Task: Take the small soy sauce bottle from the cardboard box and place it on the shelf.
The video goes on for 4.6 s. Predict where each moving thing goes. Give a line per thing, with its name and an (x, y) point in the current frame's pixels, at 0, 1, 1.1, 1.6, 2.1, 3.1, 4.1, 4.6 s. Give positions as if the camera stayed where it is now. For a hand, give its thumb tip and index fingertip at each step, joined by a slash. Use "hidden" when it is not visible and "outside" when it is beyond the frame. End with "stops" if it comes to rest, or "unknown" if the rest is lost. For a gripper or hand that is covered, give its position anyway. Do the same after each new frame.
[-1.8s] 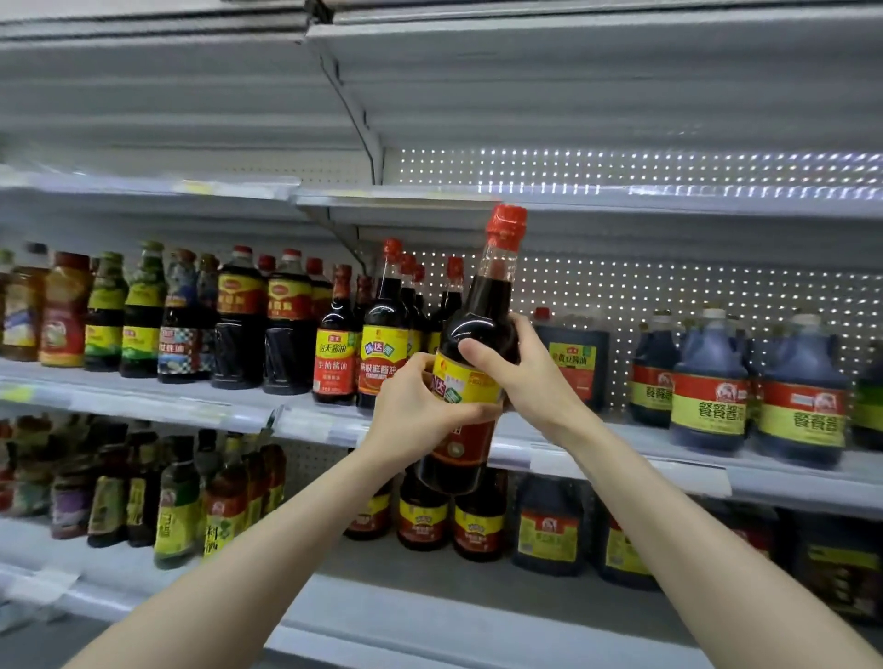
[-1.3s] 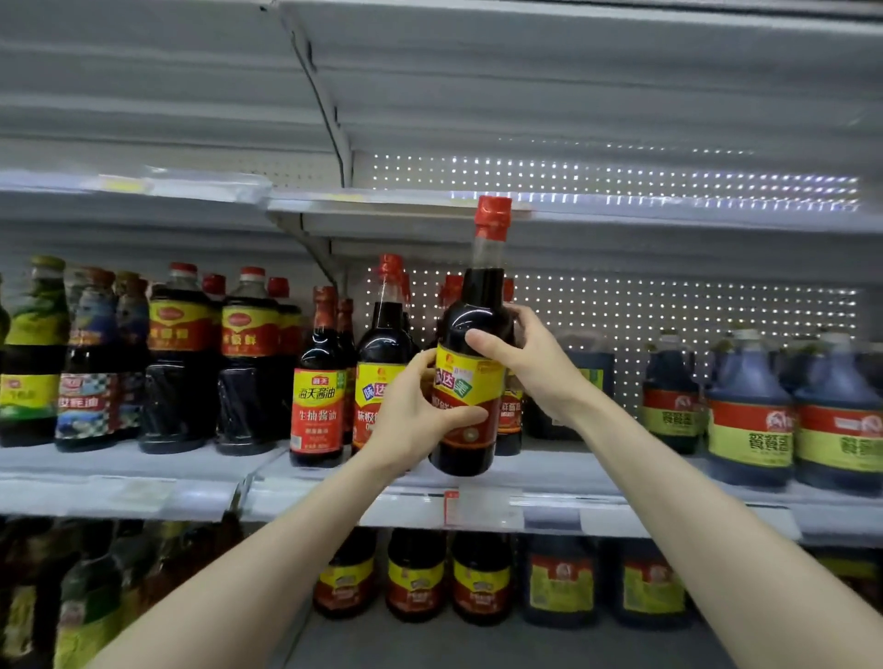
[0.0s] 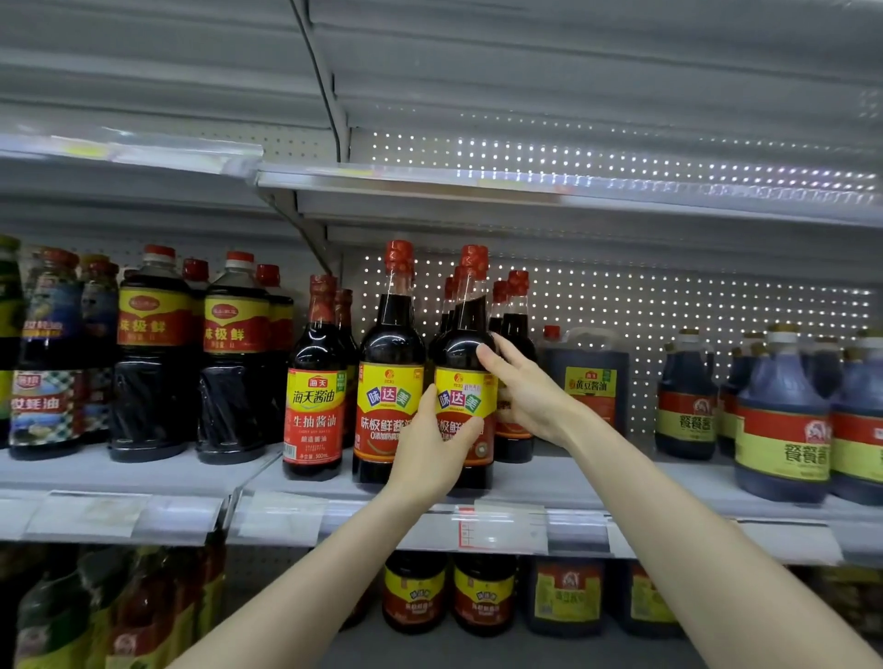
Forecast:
left hand: (478, 412)/(442, 376) (451, 388)/(450, 386) (443, 396)/(457, 393) (441, 395)/(461, 398) (441, 394)/(468, 398) (448, 394)/(471, 402) outside outside
right hand: (472, 346)/(484, 329) (496, 390)/(473, 389) (494, 390)/(473, 389) (497, 395)/(472, 392) (496, 394)/(471, 387) (507, 387)/(500, 376) outside outside

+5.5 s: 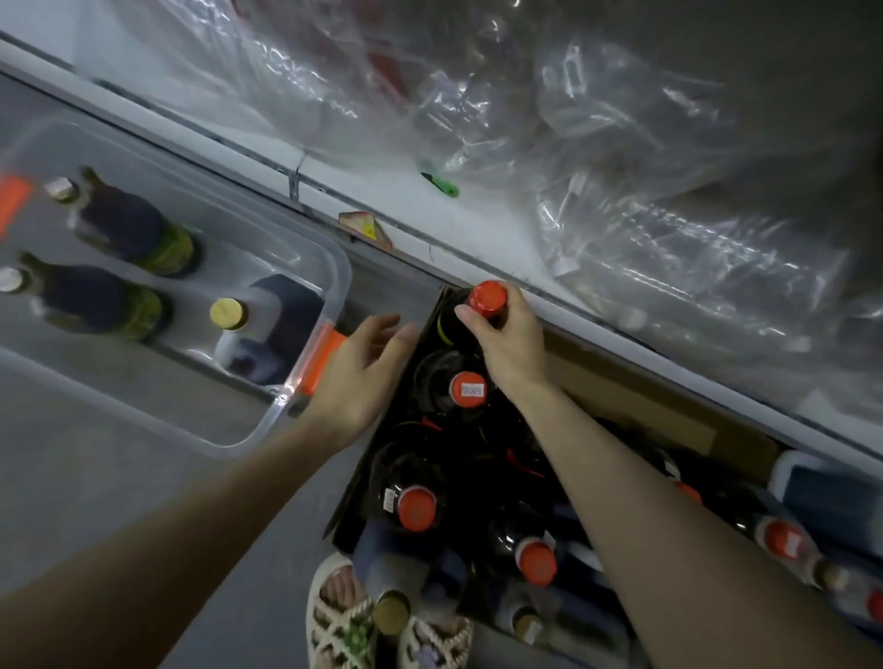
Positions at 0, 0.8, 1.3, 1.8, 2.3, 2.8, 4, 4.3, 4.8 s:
small soy sauce bottle with red cap: (465, 317) (636, 214) hidden hidden hidden hidden hidden hidden hidden
left hand: (409, 323)/(399, 310) (491, 217)/(467, 191) unknown
right hand: (456, 305)/(473, 288) (638, 132)/(659, 112) unknown

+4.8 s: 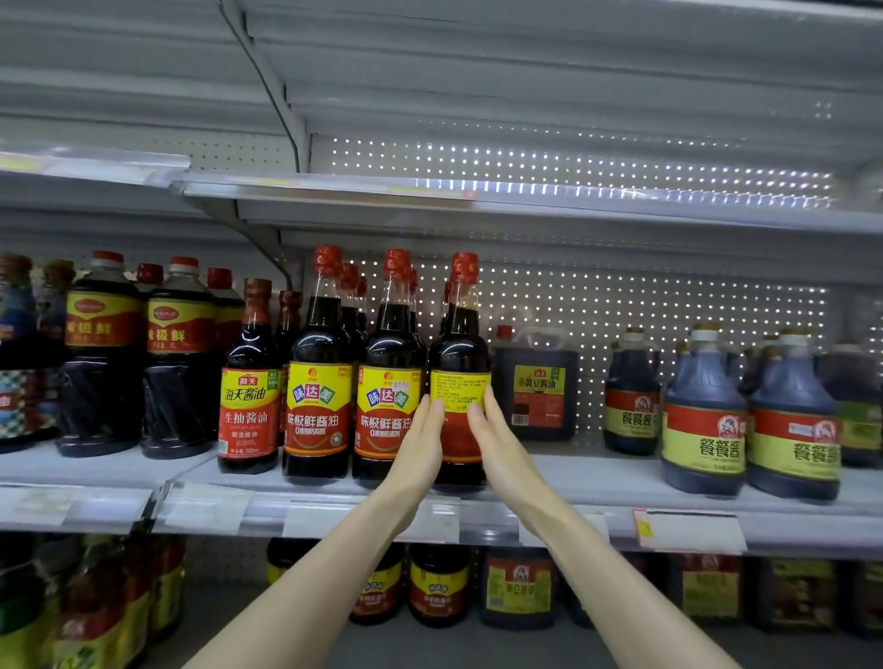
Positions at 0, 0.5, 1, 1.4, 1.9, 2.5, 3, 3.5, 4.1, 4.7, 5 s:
left hand: (446, 390)/(447, 383) (445, 395)/(454, 382) (445, 394)/(469, 394) (435, 395)/(462, 398) (434, 391)/(455, 390) (436, 394)/(459, 395) (443, 397)/(460, 395) (452, 391)/(453, 392) (452, 397)/(470, 402) (447, 392)/(445, 393) (438, 403)/(450, 400)
right hand: (471, 396)/(486, 376) (478, 389)/(486, 376) (483, 385)/(480, 375) (484, 390)/(473, 386) (491, 391)/(468, 394) (485, 389)/(472, 383) (490, 386)/(477, 383) (480, 384)/(481, 376) (484, 391)/(479, 381) (477, 391)/(475, 386) (482, 397)/(474, 390)

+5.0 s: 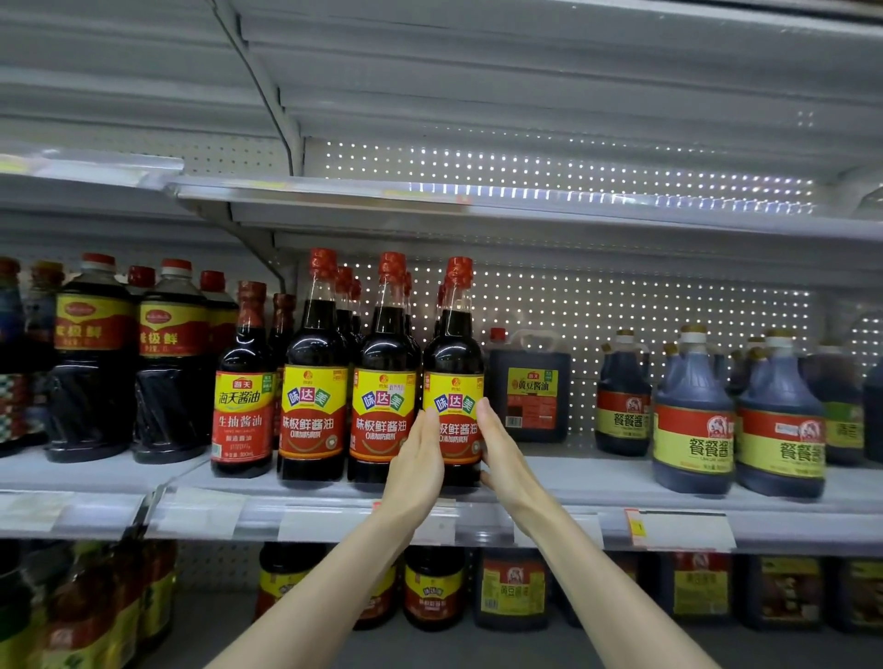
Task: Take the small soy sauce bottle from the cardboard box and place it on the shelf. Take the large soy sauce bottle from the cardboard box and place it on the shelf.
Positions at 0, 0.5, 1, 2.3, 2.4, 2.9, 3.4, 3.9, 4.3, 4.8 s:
left hand: (432, 404)/(444, 400) (439, 406)/(436, 402) (439, 418)/(424, 395) (443, 429)/(419, 399) (445, 431)/(421, 402) (471, 507)/(445, 475) (503, 660)/(480, 617) outside outside outside
right hand: (476, 397)/(468, 391) (480, 401)/(459, 401) (469, 410)/(477, 383) (465, 422)/(482, 392) (474, 421)/(487, 389) (531, 490)/(529, 460) (560, 648)/(552, 609) outside outside outside

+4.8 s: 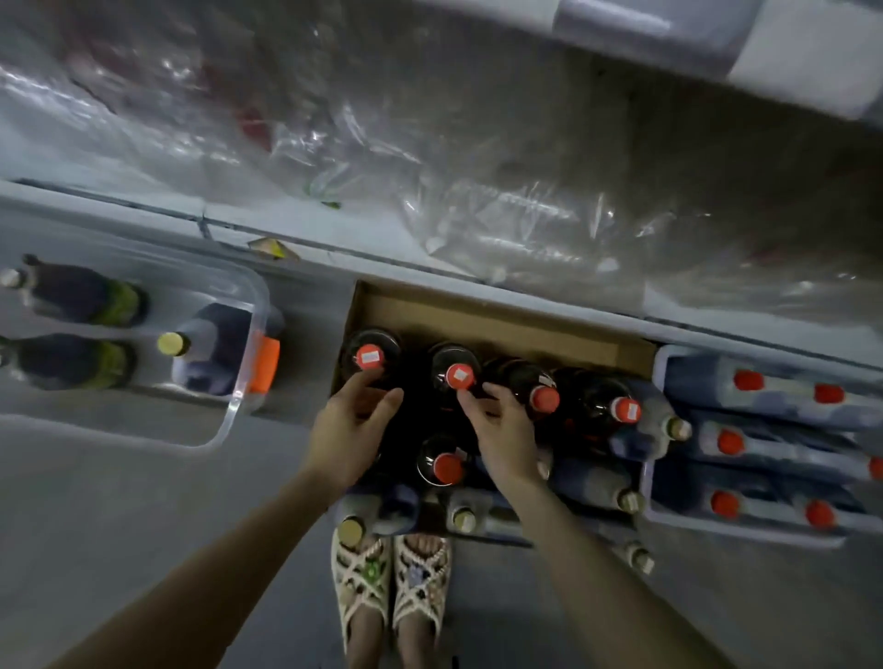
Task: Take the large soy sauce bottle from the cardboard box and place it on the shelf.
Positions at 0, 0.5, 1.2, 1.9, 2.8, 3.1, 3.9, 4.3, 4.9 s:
right hand: (460, 389)/(475, 382) (454, 371)/(481, 376) (448, 324)/(469, 325) unknown

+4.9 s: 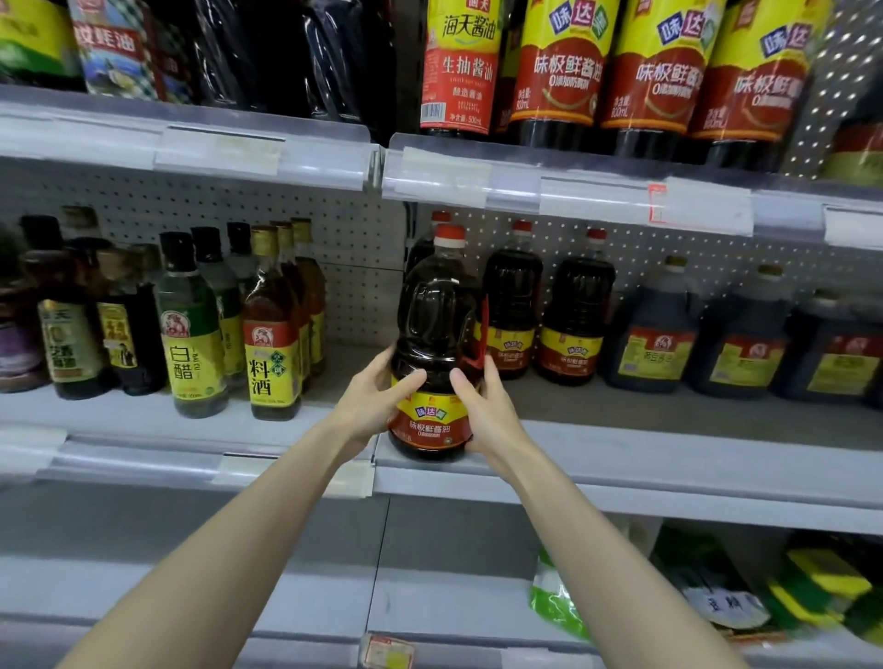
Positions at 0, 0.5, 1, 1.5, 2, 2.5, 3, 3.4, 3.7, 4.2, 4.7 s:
large soy sauce bottle with red cap and handle: (437, 348) (436, 340) (438, 327) (436, 319) (436, 317) (434, 314) (431, 314) (431, 314) hidden hidden hidden
left hand: (424, 370)/(408, 334) (425, 357)/(407, 327) (426, 342)/(409, 319) (428, 333)/(409, 312) (428, 330)/(406, 310) (414, 337)/(390, 322) (471, 407)/(449, 384) (575, 602)/(546, 573) outside outside outside
right hand: (450, 366)/(482, 346) (450, 356)/(468, 339) (452, 341)/(471, 328) (449, 331)/(468, 319) (449, 328)/(467, 318) (457, 340)/(472, 330) (514, 398)/(520, 386) (624, 579)/(619, 559) outside outside outside

